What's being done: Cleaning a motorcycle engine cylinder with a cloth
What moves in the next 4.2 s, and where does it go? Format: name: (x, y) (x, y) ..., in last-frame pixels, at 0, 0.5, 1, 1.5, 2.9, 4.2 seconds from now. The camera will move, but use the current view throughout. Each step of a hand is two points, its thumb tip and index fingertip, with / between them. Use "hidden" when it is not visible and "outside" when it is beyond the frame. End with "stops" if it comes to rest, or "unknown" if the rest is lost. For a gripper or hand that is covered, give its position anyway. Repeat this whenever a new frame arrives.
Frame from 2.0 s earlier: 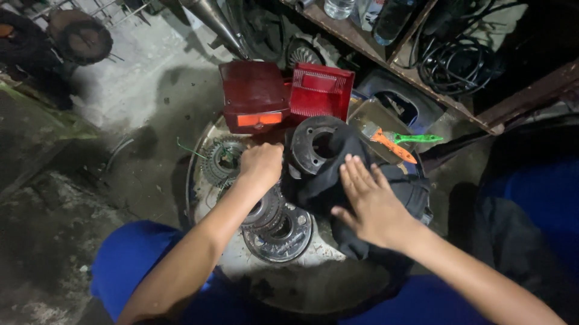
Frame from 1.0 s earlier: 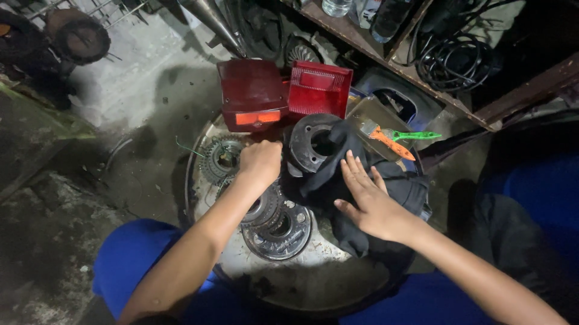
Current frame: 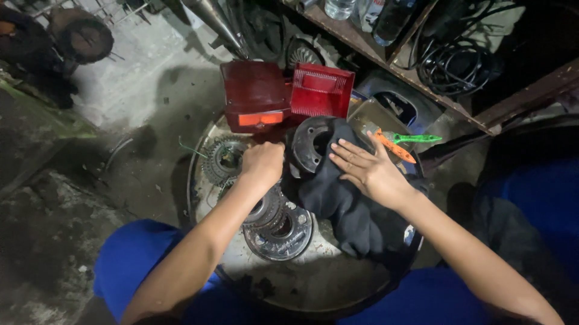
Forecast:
right hand: (338, 177)/(329, 156) (327, 180)/(323, 156) (327, 181)/(321, 160) (337, 178)/(327, 161) (338, 179)/(327, 160) (325, 182)/(326, 158)

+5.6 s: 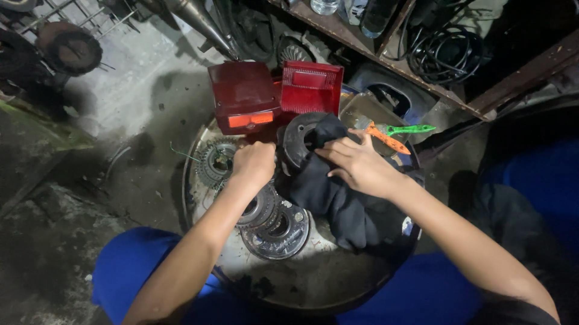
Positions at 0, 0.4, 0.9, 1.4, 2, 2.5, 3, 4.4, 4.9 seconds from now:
right hand: (326, 177)/(321, 153) (317, 179)/(320, 154) (317, 178)/(319, 154) (321, 174)/(319, 154) (318, 175)/(320, 154) (314, 175)/(319, 154) (313, 178)/(319, 152) (325, 176)/(320, 154) (317, 178)/(319, 154)

